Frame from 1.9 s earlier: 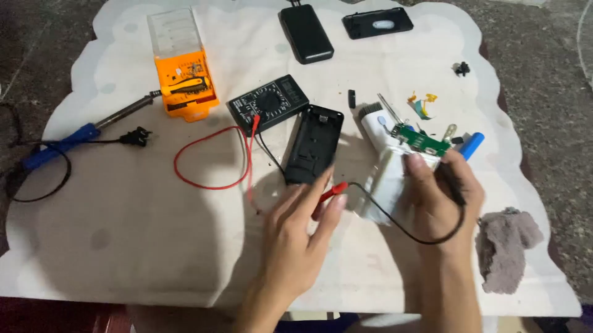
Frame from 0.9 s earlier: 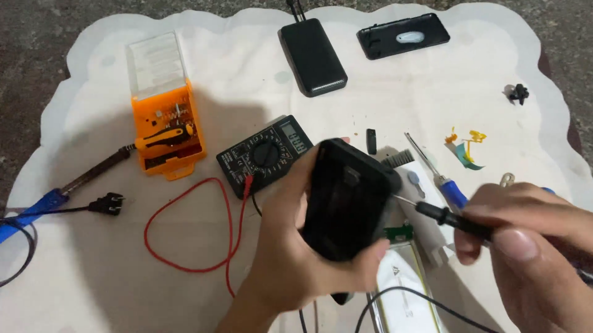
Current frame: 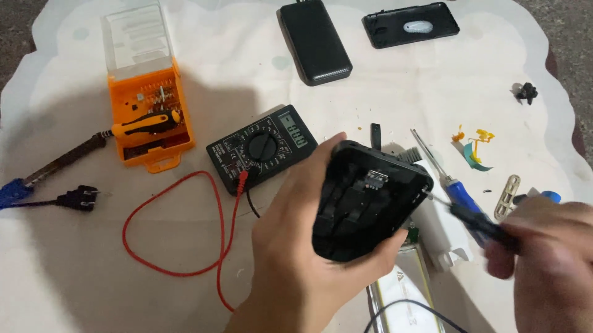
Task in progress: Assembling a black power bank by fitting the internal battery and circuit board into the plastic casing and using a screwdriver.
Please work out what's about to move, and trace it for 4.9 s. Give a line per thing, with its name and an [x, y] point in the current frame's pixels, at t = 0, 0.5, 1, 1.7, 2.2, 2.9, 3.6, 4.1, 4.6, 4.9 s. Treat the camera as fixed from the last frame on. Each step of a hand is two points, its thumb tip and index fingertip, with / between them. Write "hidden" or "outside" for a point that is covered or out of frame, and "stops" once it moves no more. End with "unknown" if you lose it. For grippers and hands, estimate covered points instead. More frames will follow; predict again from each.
black plastic power bank casing: [369, 202] [362, 207] [343, 206] [348, 217] [354, 211] [315, 212] [376, 245] [368, 241] [356, 248] [350, 247]
black multimeter probe: [486, 227] [454, 214] [453, 211] [454, 214] [453, 208] [475, 196] [454, 199] stops
blue-handled screwdriver: [456, 191] [456, 191] [456, 191] [456, 191] [456, 191] [473, 212] [538, 268] [492, 249] [478, 250] [473, 247]
left hand: [398, 219]/[337, 143] [378, 209]/[339, 155] [350, 207]/[349, 165] [342, 221]/[347, 168] [361, 228]/[331, 160] [330, 185]/[301, 149] [397, 218]/[418, 169] [387, 217]/[412, 182] [376, 223]/[403, 190] [375, 219]/[402, 191]
right hand: [542, 233]/[490, 272] [470, 215]/[456, 202] [475, 210]/[448, 206] [468, 208]/[443, 209] [448, 195]/[430, 207] [472, 191]/[493, 161] [514, 267]/[490, 230] [476, 256]/[454, 215] [455, 248]/[434, 223] [449, 243]/[423, 221]

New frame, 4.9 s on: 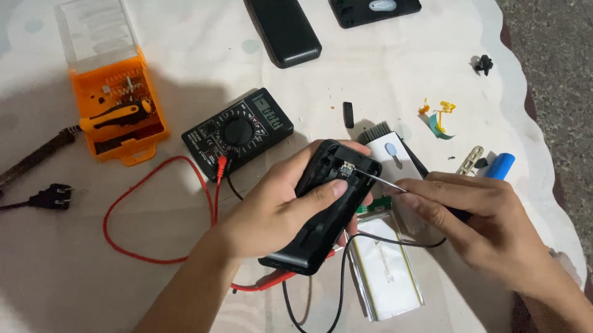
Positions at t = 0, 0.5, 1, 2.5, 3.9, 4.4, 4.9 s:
black plastic power bank casing: [322, 209] [318, 207] [312, 195] [290, 171] [290, 166] [298, 170] [296, 172]
silver battery with green circuit board: [385, 261] [385, 261] [385, 261] [406, 232] [355, 193] [353, 202] [353, 202]
blue-handled screwdriver: [434, 203] [430, 201] [423, 191] [433, 175] stops
left hand: [345, 184]/[369, 158] [343, 182]/[363, 157] [335, 169]/[349, 147] [301, 134]/[304, 107] [327, 154]/[310, 108] [337, 178]/[314, 115] [336, 179]/[318, 114]
right hand: [414, 202]/[391, 185] [410, 198]/[390, 180] [399, 188]/[385, 179] [401, 225]/[393, 201] [401, 148]/[372, 137] [398, 159]/[369, 135] [386, 162]/[393, 186]

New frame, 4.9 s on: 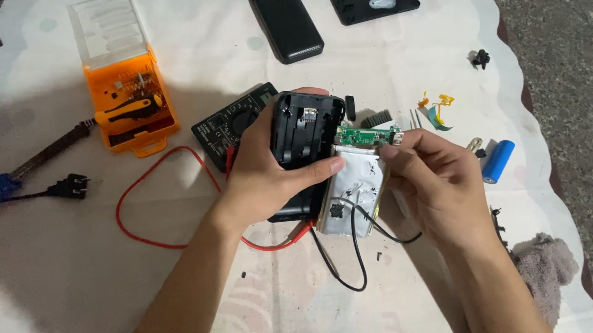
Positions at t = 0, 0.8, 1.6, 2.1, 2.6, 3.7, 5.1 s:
black plastic power bank casing: [302, 155] [339, 156] [312, 153] [312, 153] [316, 157] [327, 160] [333, 130]
silver battery with green circuit board: [356, 185] [360, 148] [334, 160] [343, 176] [359, 168] [330, 158] [335, 130]
left hand: [340, 161]/[322, 101] [350, 159]/[335, 95] [294, 126]/[316, 90] [275, 117]/[329, 106] [279, 119]/[285, 116] [328, 118]/[334, 114] [322, 121]/[329, 131]
right hand: [387, 147]/[394, 170] [359, 166]/[376, 150] [323, 195]/[365, 129] [369, 163]/[369, 140] [385, 154]/[388, 130] [335, 196]/[361, 117] [345, 169]/[344, 138]

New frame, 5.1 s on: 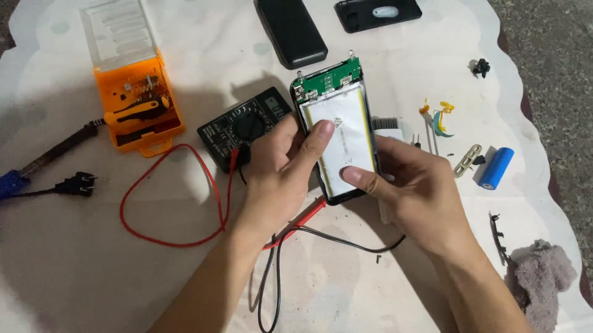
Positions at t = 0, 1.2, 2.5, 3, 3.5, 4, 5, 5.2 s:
black plastic power bank casing: [335, 134] [373, 174] [371, 177] [371, 179] [366, 179] [365, 181] [372, 185] [372, 187]
silver battery with green circuit board: [337, 134] [372, 187] [369, 193] [368, 197] [364, 194] [363, 193] [368, 201] [368, 202]
left hand: [325, 125]/[332, 135] [372, 164]/[379, 153] [353, 159]/[352, 134] [358, 163]/[356, 137] [354, 164]/[359, 129] [355, 160]/[357, 142] [357, 168]/[357, 140] [354, 165]/[356, 143]
right hand: [346, 172]/[346, 143] [395, 151]/[402, 118] [390, 172]/[405, 130] [388, 170]/[401, 136] [412, 154]/[400, 129] [411, 150]/[401, 126] [381, 166]/[389, 134] [379, 167]/[390, 139]

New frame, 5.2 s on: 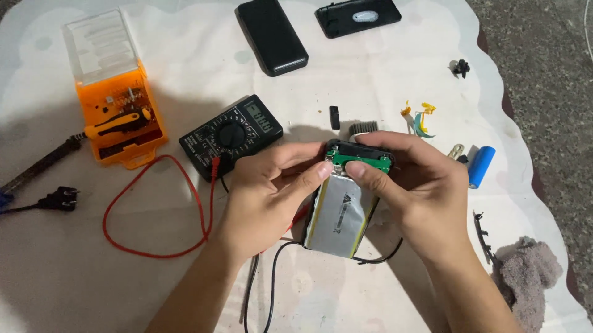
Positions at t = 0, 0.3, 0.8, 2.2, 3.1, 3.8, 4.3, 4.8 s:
black plastic power bank casing: [347, 191] [343, 191] [338, 195] [343, 207] [351, 190] [346, 191] [348, 194] [355, 201]
silver battery with green circuit board: [343, 206] [338, 205] [331, 210] [344, 230] [349, 209] [346, 211] [346, 217] [350, 221]
left hand: [327, 171]/[330, 148] [323, 164]/[327, 145] [321, 161]/[322, 150] [359, 196]/[348, 163] [341, 177]/[330, 173] [341, 178]/[327, 176] [337, 178]/[329, 181] [333, 176]/[331, 173]
right hand: [353, 171]/[363, 142] [351, 168]/[356, 139] [352, 167]/[348, 146] [369, 177]/[358, 140] [362, 152]/[365, 147] [353, 166]/[358, 149] [352, 166]/[357, 147] [346, 165]/[355, 151]

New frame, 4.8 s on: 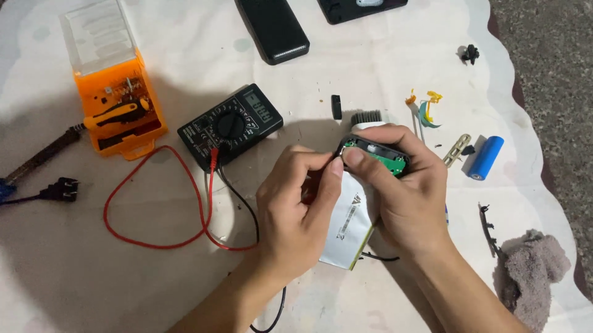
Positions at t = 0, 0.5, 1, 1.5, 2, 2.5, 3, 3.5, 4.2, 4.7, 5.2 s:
black plastic power bank casing: [359, 192] [365, 194] [382, 236] [372, 228] [354, 213] [341, 184] [338, 195] [335, 199] [321, 173] [319, 176] [342, 173]
silver battery with green circuit board: [354, 213] [360, 209] [361, 217] [362, 225] [363, 233] [330, 193] [326, 204] [322, 215] [322, 190] [320, 193] [342, 188]
left hand: [335, 166]/[334, 164] [333, 164]/[340, 177] [412, 244]/[405, 177] [395, 227]/[379, 172] [366, 196]/[359, 155] [310, 136]/[350, 145] [313, 142]/[350, 142] [319, 144]/[349, 159] [325, 149]/[318, 147] [326, 149]/[318, 152] [324, 153]/[308, 181]
right hand: [350, 155]/[359, 140] [359, 152]/[368, 138] [395, 184]/[400, 170] [401, 183]/[386, 158] [369, 166]/[368, 147] [349, 190]/[353, 116] [339, 209]/[357, 130] [334, 219]/[353, 138] [360, 175]/[357, 123] [361, 174]/[364, 132] [372, 149]/[367, 122]

